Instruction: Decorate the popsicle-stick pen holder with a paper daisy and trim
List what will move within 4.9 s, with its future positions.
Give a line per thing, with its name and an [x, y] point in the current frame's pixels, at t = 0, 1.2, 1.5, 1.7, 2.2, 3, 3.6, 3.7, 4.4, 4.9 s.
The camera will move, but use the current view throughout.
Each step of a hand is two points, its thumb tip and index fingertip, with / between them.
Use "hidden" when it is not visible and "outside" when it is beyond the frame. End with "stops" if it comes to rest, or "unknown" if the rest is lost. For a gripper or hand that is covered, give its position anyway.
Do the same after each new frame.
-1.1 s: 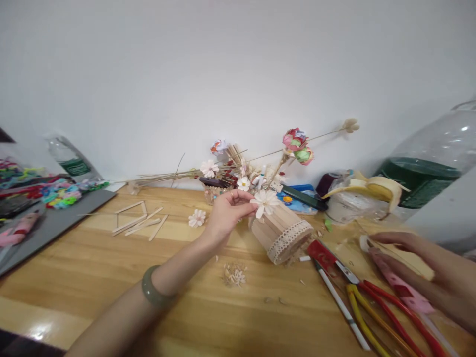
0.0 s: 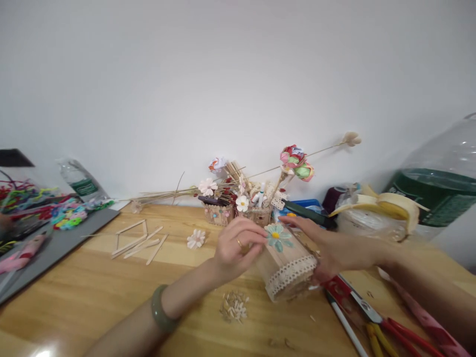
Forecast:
popsicle-stick pen holder with lace trim: [286, 262] [287, 268] [286, 268] [286, 269] [286, 271] [286, 272] [281, 285] [282, 283] [279, 288] [275, 287]
blue paper daisy with yellow center: [276, 236] [280, 263] [280, 264] [279, 264] [278, 268] [277, 267] [277, 283] [278, 283] [271, 295] [270, 293]
left hand: [262, 240]/[269, 248] [273, 279]/[278, 275] [272, 278]/[280, 269] [262, 288]/[280, 270] [263, 282]/[280, 272] [264, 277]/[277, 268] [277, 272]/[264, 216] [281, 294]/[272, 229] [274, 310]/[274, 296] [275, 306]/[273, 292]
right hand: [314, 279]/[280, 218] [304, 293]/[286, 230] [302, 294]/[285, 230] [303, 292]/[285, 230] [300, 292]/[283, 231] [300, 294]/[282, 232] [298, 304]/[280, 240] [298, 305]/[280, 242] [298, 307]/[276, 254] [295, 303]/[273, 252]

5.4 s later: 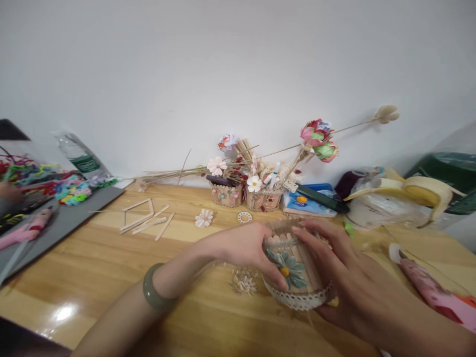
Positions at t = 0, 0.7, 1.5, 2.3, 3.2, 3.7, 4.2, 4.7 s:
popsicle-stick pen holder with lace trim: [296, 267] [296, 266] [297, 267] [316, 222] [291, 203] [312, 215] [331, 207] [344, 209]
blue paper daisy with yellow center: [286, 271] [286, 271] [286, 271] [325, 229] [289, 217] [285, 197] [305, 184] [297, 189]
left hand: [288, 293]/[291, 275] [291, 267]/[281, 270] [287, 275]/[287, 269] [297, 233]/[282, 195] [304, 250]/[257, 187] [300, 247]/[280, 202] [260, 200]/[256, 222] [315, 221]/[303, 214]
right hand: [312, 282]/[293, 234] [314, 282]/[294, 233] [315, 283]/[292, 232] [327, 242]/[377, 194] [323, 241]/[352, 184] [324, 226]/[301, 210] [343, 216]/[325, 199] [324, 231]/[349, 205]

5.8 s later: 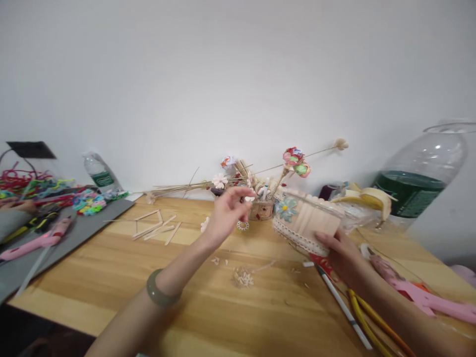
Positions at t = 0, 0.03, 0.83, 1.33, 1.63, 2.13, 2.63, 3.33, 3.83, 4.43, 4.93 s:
popsicle-stick pen holder with lace trim: [306, 222] [307, 222] [312, 233] [287, 231] [282, 227] [279, 233] [279, 234] [277, 235] [280, 231] [277, 235] [277, 234]
blue paper daisy with yellow center: [286, 208] [287, 210] [291, 226] [262, 229] [258, 222] hidden hidden hidden hidden hidden hidden
left hand: [253, 202]/[249, 193] [258, 212]/[255, 196] [266, 223]/[267, 219] [277, 264]/[275, 233] [278, 251]/[269, 226] [269, 253]/[261, 226] [263, 253]/[256, 221] [260, 259]/[259, 261] [229, 226]/[232, 225] [278, 230]/[281, 220] [275, 225]/[285, 219]
right hand: [314, 228]/[308, 213] [317, 228]/[308, 214] [324, 237]/[308, 233] [292, 230]/[294, 219] [287, 232]/[293, 223] [288, 240]/[294, 228] [288, 244]/[295, 228] [291, 245]/[290, 239] [290, 235]/[292, 231] [281, 225]/[282, 221] [283, 225]/[282, 216]

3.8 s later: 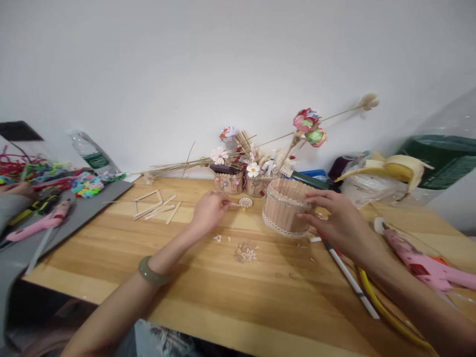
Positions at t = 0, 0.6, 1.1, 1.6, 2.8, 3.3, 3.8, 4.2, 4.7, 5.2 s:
popsicle-stick pen holder with lace trim: [288, 208] [284, 212] [285, 211] [285, 217] [302, 225] [302, 225] [306, 214] [294, 221] [287, 214] [284, 210]
blue paper daisy with yellow center: hidden hidden hidden hidden [298, 208] [301, 207] [280, 186] [271, 196] [262, 205] hidden
left hand: [232, 204]/[235, 203] [285, 207]/[290, 196] [282, 201]/[294, 195] unknown
right hand: [299, 212]/[301, 208] [290, 202]/[290, 197] [292, 201]/[291, 192] [299, 209]/[299, 200] [324, 240]/[349, 229] [326, 238]/[344, 225] [314, 221]/[315, 199] [294, 223]/[312, 187] [299, 208]/[298, 193] [294, 202]/[291, 195]

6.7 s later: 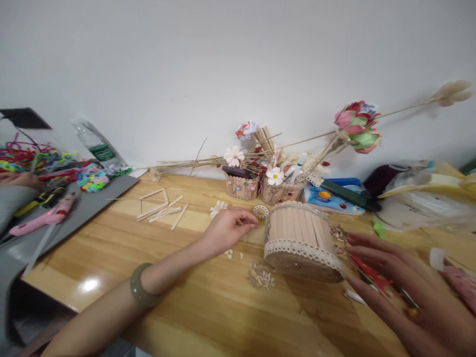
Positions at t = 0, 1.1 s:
left hand: [251, 225]/[259, 225] [260, 260]/[264, 259]
right hand: [349, 280]/[343, 257] [360, 291]/[347, 273]

